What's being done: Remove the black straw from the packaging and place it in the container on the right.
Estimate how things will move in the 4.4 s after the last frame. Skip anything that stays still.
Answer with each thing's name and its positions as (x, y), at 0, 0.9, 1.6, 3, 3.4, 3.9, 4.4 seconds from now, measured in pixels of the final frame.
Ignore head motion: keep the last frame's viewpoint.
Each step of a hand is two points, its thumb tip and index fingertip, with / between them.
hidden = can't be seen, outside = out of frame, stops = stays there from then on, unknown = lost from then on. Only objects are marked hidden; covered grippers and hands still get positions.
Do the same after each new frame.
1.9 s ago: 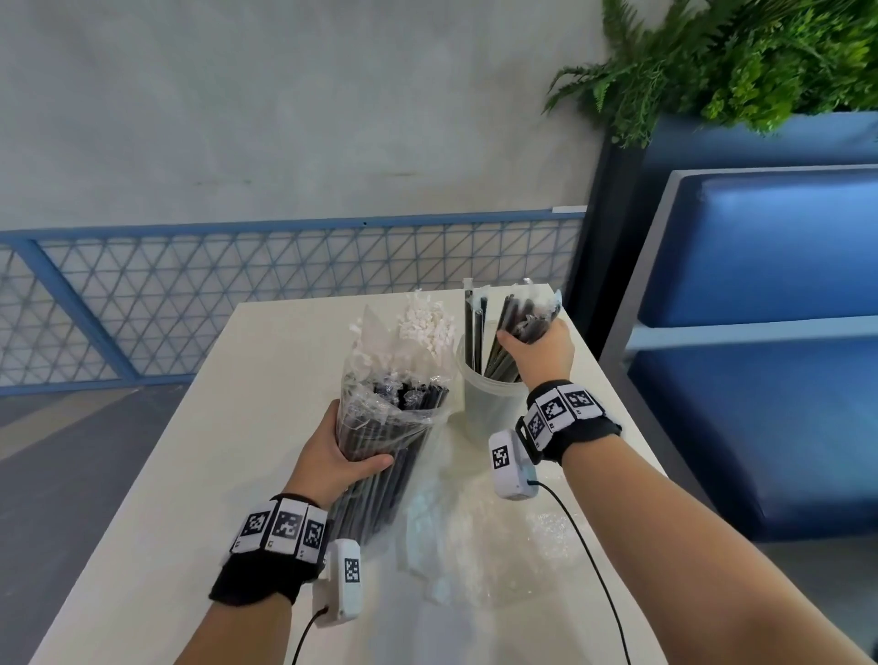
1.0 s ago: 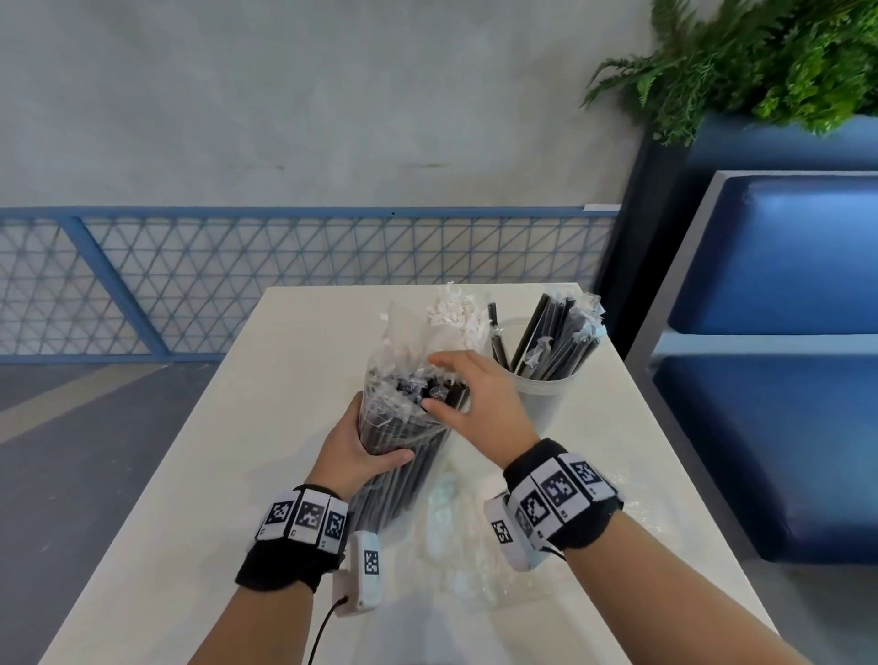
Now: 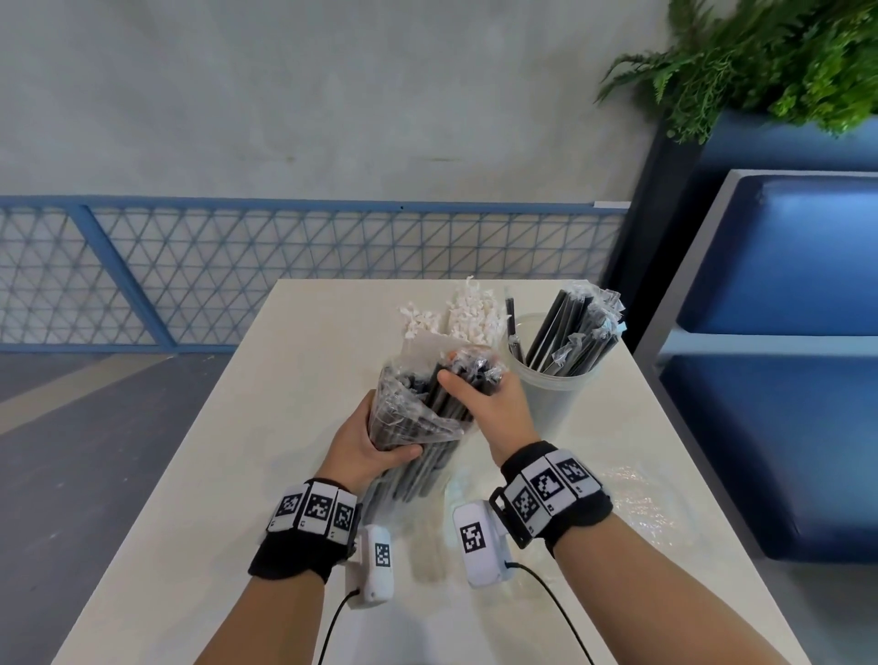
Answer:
clear plastic straw bag: (412, 428) (412, 428) (401, 417) (425, 407) stops
bunch of black straws: (446, 411) (472, 375) (516, 339) (576, 308) (554, 318) (547, 331) (549, 335)
left hand: (429, 454)/(405, 395) (423, 447)/(408, 394) (419, 450)/(397, 397) (431, 429)/(408, 386) stops
right hand: (440, 376)/(449, 356) (443, 379)/(456, 357) (499, 299)/(508, 304) (549, 292)/(568, 288) (553, 274)/(553, 243) (537, 315)/(546, 273) (564, 331)/(551, 308)

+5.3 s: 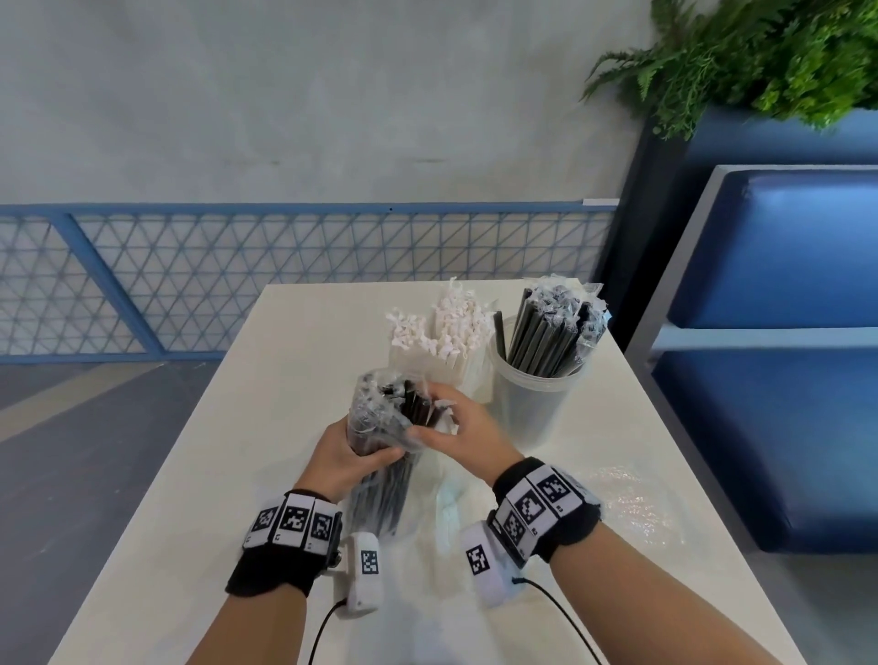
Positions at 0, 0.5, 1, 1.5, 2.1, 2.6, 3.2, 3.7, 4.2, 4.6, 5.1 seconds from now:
clear plastic straw bag: (384, 441) (375, 452) (384, 434) (385, 423) (403, 411) (409, 399) (426, 402) (424, 402) (424, 398) (422, 404) (430, 391)
bunch of black straws: (405, 432) (393, 431) (422, 413) (469, 379) (490, 370) (558, 327) (585, 283) (595, 283) (549, 335) (529, 342) hidden
small bunch of black straws: hidden hidden hidden hidden hidden (366, 424) (375, 419) (375, 416) (379, 413) stops
left hand: (399, 455)/(394, 426) (389, 467)/(389, 436) (387, 451)/(385, 435) (390, 446)/(385, 436) (405, 441)/(400, 432) (398, 432)/(391, 432) (410, 421)/(409, 418) (410, 417)/(410, 415) (413, 414)/(411, 409) (412, 420)/(408, 416) (416, 422)/(411, 419)
right hand: (406, 429)/(413, 388) (367, 438)/(375, 403) (433, 362)/(436, 358) (487, 323)/(486, 325) (500, 322)/(506, 317) (592, 273)/(596, 271) (581, 237)/(607, 223) (584, 243)/(611, 230) (515, 332)/(533, 323) (533, 296)/(531, 273) (479, 327)/(475, 317)

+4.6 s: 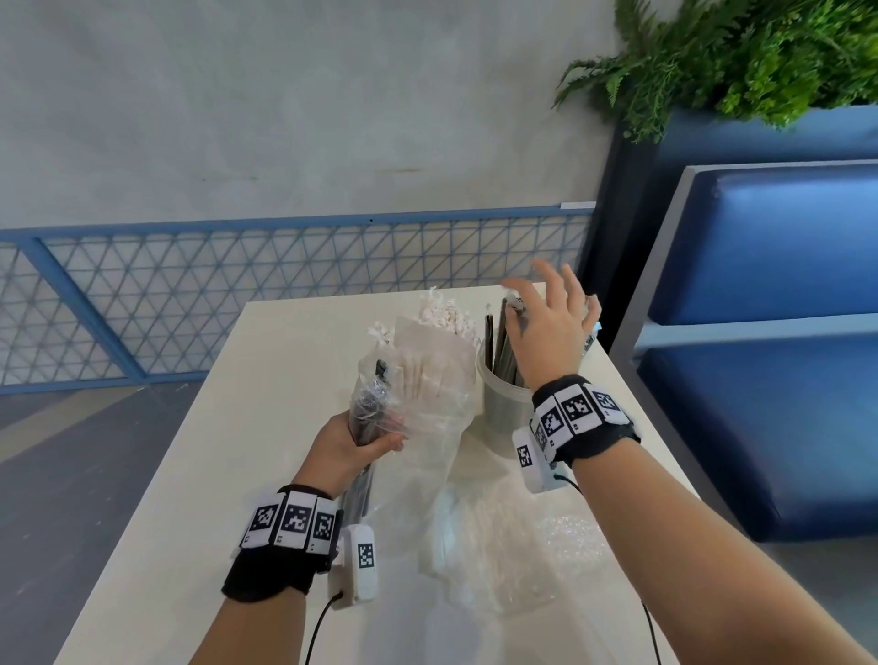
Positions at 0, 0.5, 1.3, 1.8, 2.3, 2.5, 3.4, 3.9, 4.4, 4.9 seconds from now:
clear plastic straw bag: (409, 418) (414, 407) (427, 439) (413, 419) (406, 423) (410, 416) (431, 430) (537, 502) (572, 519) (558, 525)
small bunch of black straws: (365, 432) (369, 431) (442, 399) (504, 344) (579, 292) (531, 331) hidden hidden hidden hidden
left hand: (400, 434)/(396, 431) (404, 437)/(398, 433) (429, 467)/(429, 420) (404, 454)/(397, 432) (390, 457)/(384, 439) (405, 457)/(391, 442) (408, 426)/(402, 408) (461, 439)/(447, 464) (495, 497)/(485, 500) (458, 481)/(445, 465)
right hand: (515, 304)/(511, 281) (461, 338)/(457, 329) (446, 353)/(451, 366) (531, 288)/(514, 312) (589, 240)/(583, 262) (513, 304)/(528, 319) (513, 460)/(505, 439) (572, 480)/(585, 490) (595, 511)/(595, 446) (588, 575)/(589, 514)

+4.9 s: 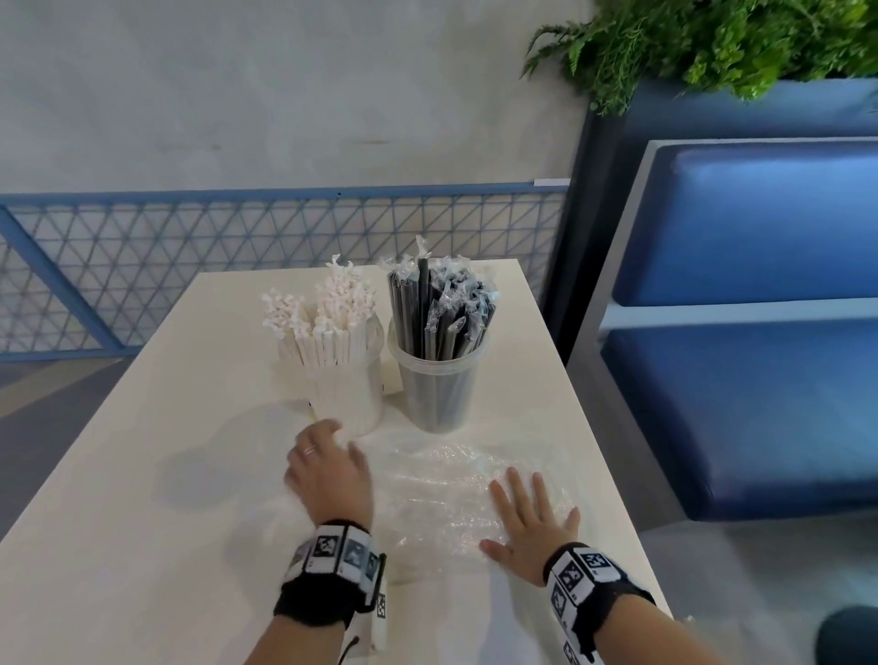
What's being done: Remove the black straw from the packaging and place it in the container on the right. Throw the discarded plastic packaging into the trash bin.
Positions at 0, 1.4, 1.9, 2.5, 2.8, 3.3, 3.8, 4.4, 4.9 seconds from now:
clear plastic straw bag: (439, 494) (433, 491) (433, 491) (433, 491) (433, 491) (433, 491) (433, 491) (429, 525) (409, 491)
left hand: (354, 450)/(342, 434) (442, 383)/(386, 311) (453, 354)/(420, 288) (451, 290)/(423, 204) (449, 319)/(432, 261) (446, 315)/(415, 264) (428, 302)/(402, 253) (401, 510)/(415, 454) (394, 479)/(320, 401)
right hand: (482, 544)/(496, 486) (470, 399)/(494, 362) (425, 343)/(470, 297) (435, 280)/(469, 233) (437, 300)/(458, 261) (429, 298)/(455, 258) (490, 288)/(502, 272) (453, 497)/(448, 455) (476, 484)/(465, 479)

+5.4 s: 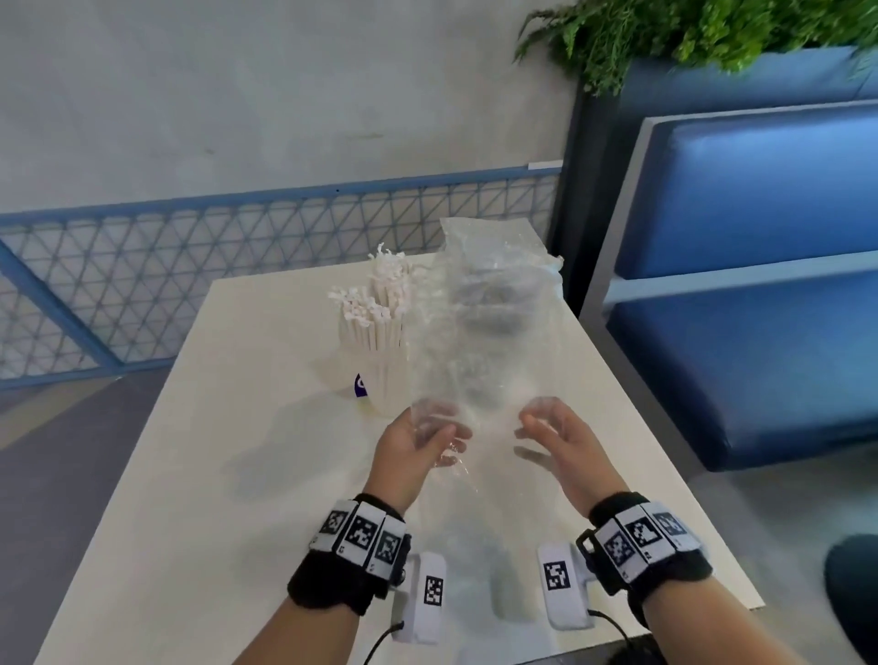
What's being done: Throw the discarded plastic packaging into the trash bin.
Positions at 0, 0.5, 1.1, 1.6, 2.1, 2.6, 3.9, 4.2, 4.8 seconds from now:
clear plastic straw bag: (483, 370) (472, 406) (529, 474) hidden hidden hidden hidden hidden hidden
empty clear plastic bag: (483, 398) (476, 426) (528, 493) hidden hidden hidden hidden hidden hidden
left hand: (452, 430)/(455, 415) (414, 431)/(428, 404) (485, 430)/(483, 404) unknown
right hand: (524, 420)/(524, 418) (519, 446)/(510, 421) (598, 421)/(573, 419) unknown

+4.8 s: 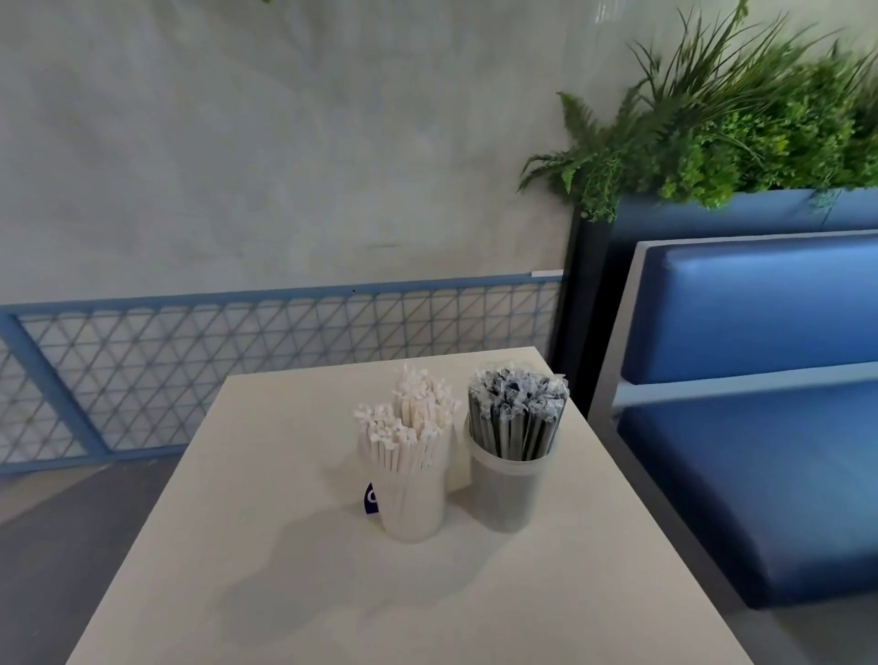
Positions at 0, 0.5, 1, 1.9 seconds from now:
clear container for black straws: (508, 480) (508, 480) (495, 474) (416, 404)
container of white straws: (409, 466) (409, 466) (408, 462) (343, 393)

